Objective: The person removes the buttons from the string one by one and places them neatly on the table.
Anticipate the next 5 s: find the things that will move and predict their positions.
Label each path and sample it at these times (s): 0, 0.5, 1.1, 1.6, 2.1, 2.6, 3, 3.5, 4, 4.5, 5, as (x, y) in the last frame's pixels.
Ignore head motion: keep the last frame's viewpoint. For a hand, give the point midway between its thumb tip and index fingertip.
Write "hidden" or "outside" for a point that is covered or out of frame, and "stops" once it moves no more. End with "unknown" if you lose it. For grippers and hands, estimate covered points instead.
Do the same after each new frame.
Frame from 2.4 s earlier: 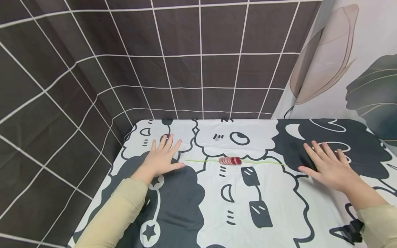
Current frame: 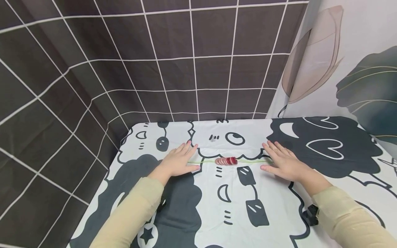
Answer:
right hand: (266, 155) (260, 157) (252, 161) (250, 162) (247, 162) (245, 161) (243, 161) (238, 162) (237, 163) stops

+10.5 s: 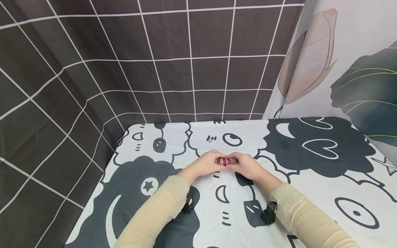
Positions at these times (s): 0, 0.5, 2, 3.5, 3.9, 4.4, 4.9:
left hand: (231, 163) (229, 163) (221, 165) (226, 168) (229, 167) stops

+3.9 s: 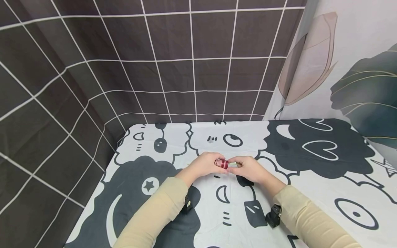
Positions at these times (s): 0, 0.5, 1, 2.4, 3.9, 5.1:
green string with red buttons: (222, 163) (223, 163) (222, 162) (220, 161) (215, 159) (214, 158)
red button: hidden hidden hidden (230, 160) (238, 157) (248, 154)
left hand: (230, 168) (229, 167) (230, 166) (229, 164) (224, 160) (223, 159)
right hand: (230, 167) (229, 165) (229, 165) (231, 163) (240, 160) (249, 157)

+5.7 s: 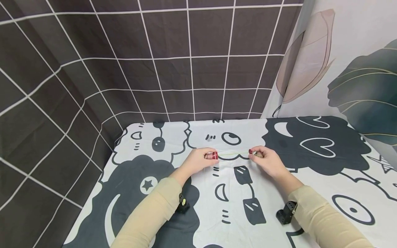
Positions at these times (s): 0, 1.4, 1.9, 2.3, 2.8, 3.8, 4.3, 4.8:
red button: (251, 152) (259, 150) (265, 149) (270, 149) (276, 149) (282, 153) stops
right hand: (253, 154) (263, 153) (267, 151) (272, 150) (279, 151) (286, 155) stops

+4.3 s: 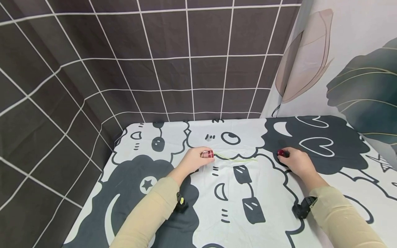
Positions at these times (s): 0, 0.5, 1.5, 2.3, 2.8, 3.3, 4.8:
right hand: (285, 155) (284, 156) (283, 149) (272, 148) (262, 149) (253, 151) (226, 155)

